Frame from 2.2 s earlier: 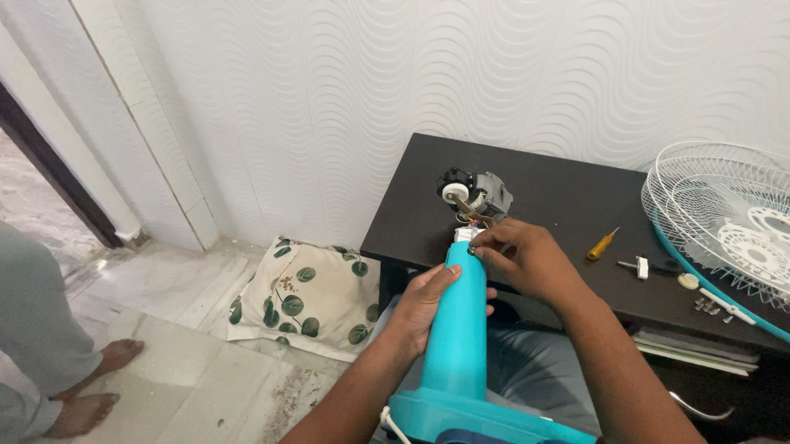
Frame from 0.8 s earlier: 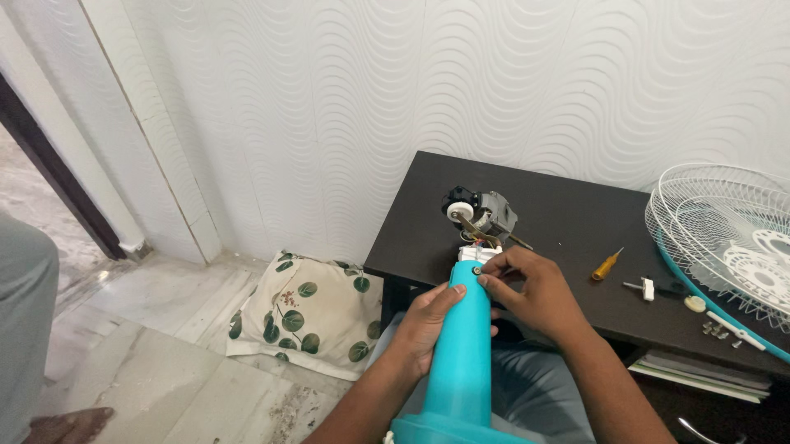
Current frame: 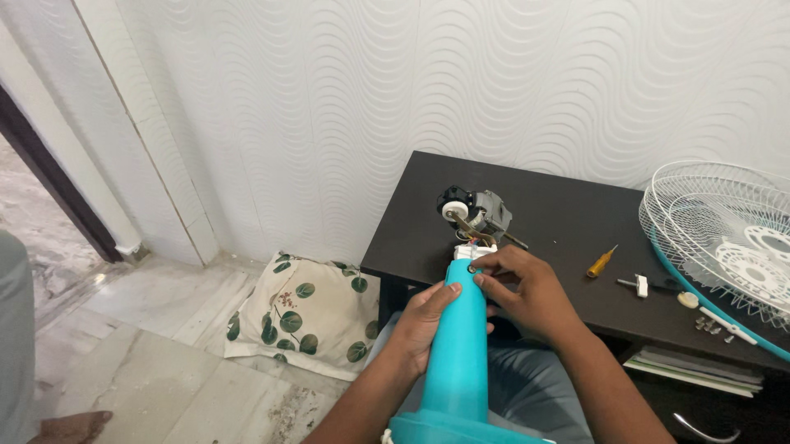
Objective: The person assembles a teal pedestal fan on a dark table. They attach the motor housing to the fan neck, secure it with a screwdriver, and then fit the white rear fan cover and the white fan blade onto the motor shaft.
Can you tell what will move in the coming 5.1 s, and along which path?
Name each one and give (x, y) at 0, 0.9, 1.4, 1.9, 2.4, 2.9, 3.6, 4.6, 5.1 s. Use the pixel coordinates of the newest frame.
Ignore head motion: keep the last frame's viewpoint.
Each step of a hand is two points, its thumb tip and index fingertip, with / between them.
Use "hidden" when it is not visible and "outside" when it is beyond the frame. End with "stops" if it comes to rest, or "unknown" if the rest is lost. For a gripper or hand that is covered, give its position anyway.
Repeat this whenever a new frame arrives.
right hand: (480, 282)/(477, 263) (475, 283)/(477, 276) (476, 274)/(479, 272) (476, 279)/(471, 269) (478, 279)/(471, 270) (476, 279)/(468, 268) (469, 269)/(474, 261) (477, 275)/(477, 267) (473, 267)/(483, 264)

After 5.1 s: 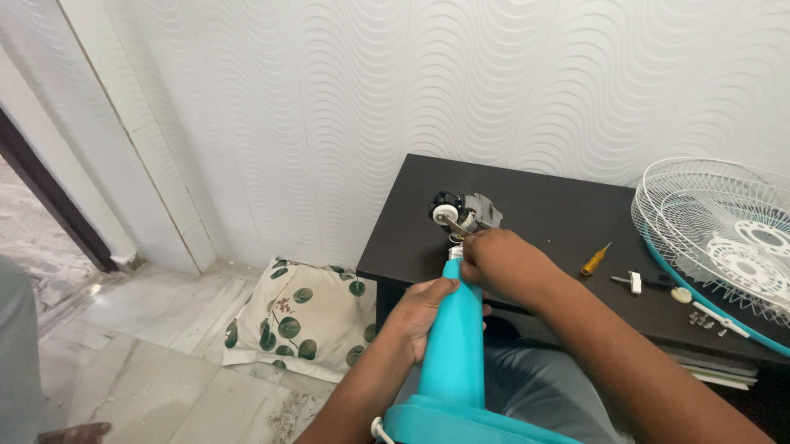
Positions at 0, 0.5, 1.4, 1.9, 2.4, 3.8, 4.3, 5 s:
right hand: (467, 266)/(477, 262) (466, 266)/(472, 261) (472, 270)/(471, 266) (467, 255)/(468, 252) (479, 280)/(464, 266) (473, 276)/(458, 263) (477, 279)/(469, 267) (475, 277)/(463, 265)

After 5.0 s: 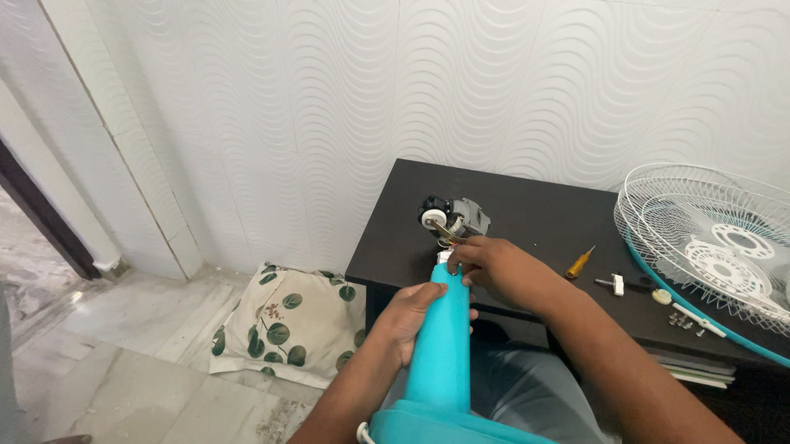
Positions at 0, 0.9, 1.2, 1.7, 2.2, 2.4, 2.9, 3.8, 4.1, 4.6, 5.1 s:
teal fan stand with motor: (443, 323) (443, 323) (441, 318) (433, 299) (433, 282) (431, 285) (414, 268) (410, 264) (411, 257) (407, 245) (411, 255)
left hand: (448, 282)/(465, 286) (449, 280)/(464, 286) (453, 284)/(464, 294) (457, 275)/(454, 268) (466, 289)/(455, 255) (470, 293)/(463, 253) (447, 277)/(457, 245) (439, 268)/(443, 243) (443, 269)/(415, 249) (429, 274)/(425, 230) (428, 283)/(435, 236)
right hand: (465, 280)/(453, 269) (466, 279)/(464, 268) (478, 269)/(483, 242) (498, 248)/(502, 233) (559, 228)/(505, 262) (537, 240)/(498, 264) (521, 260)/(500, 288) (461, 261)/(461, 243) (468, 262)/(466, 247) (472, 268)/(468, 259) (475, 270)/(471, 262)

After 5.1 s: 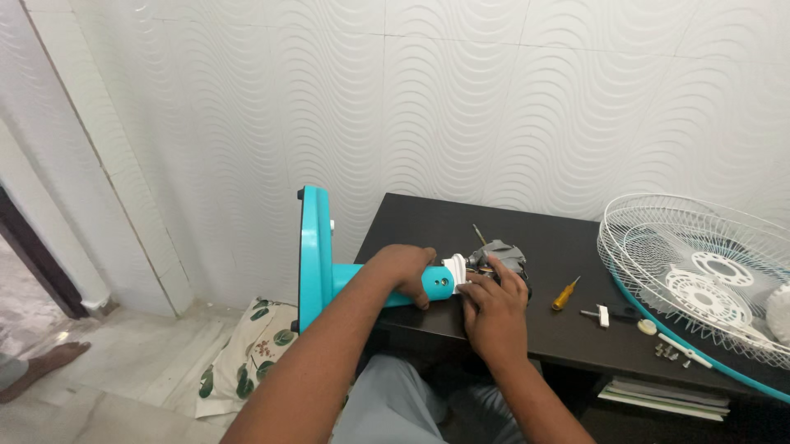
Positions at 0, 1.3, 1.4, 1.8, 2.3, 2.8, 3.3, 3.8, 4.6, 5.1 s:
yellow-handled screwdriver: (565, 295) (546, 292) (553, 295) (536, 280) (474, 293) (465, 286) (470, 286) (466, 283) (467, 283) (466, 293)
right hand: (463, 297)/(459, 288) (549, 306)/(563, 290) (556, 304)/(564, 293) (547, 285)/(552, 286) (467, 298)/(476, 286) (463, 282)/(477, 290) (460, 288)/(478, 290) (472, 283)/(489, 289) (469, 289)/(484, 283) (468, 303)/(480, 296)

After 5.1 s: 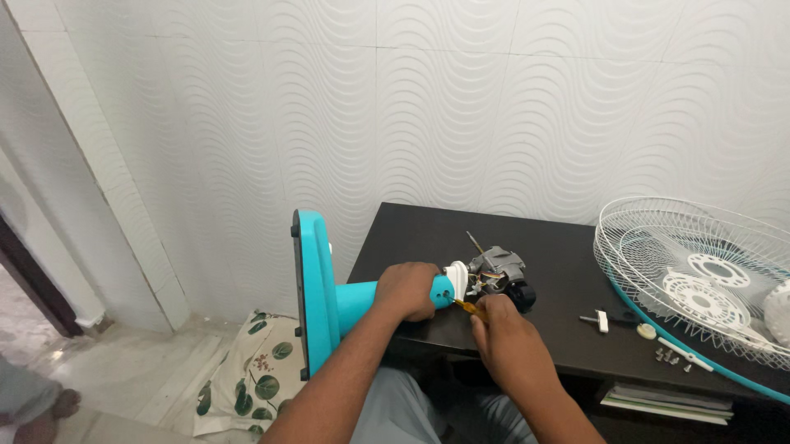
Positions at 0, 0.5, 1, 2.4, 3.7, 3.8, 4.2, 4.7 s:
right hand: (471, 317)/(483, 309) (463, 319)/(479, 311) (461, 315)/(479, 325) (461, 322)/(475, 316) (460, 320)/(471, 324) (459, 315)/(469, 321) (460, 324)/(473, 314) (462, 312)/(462, 321)

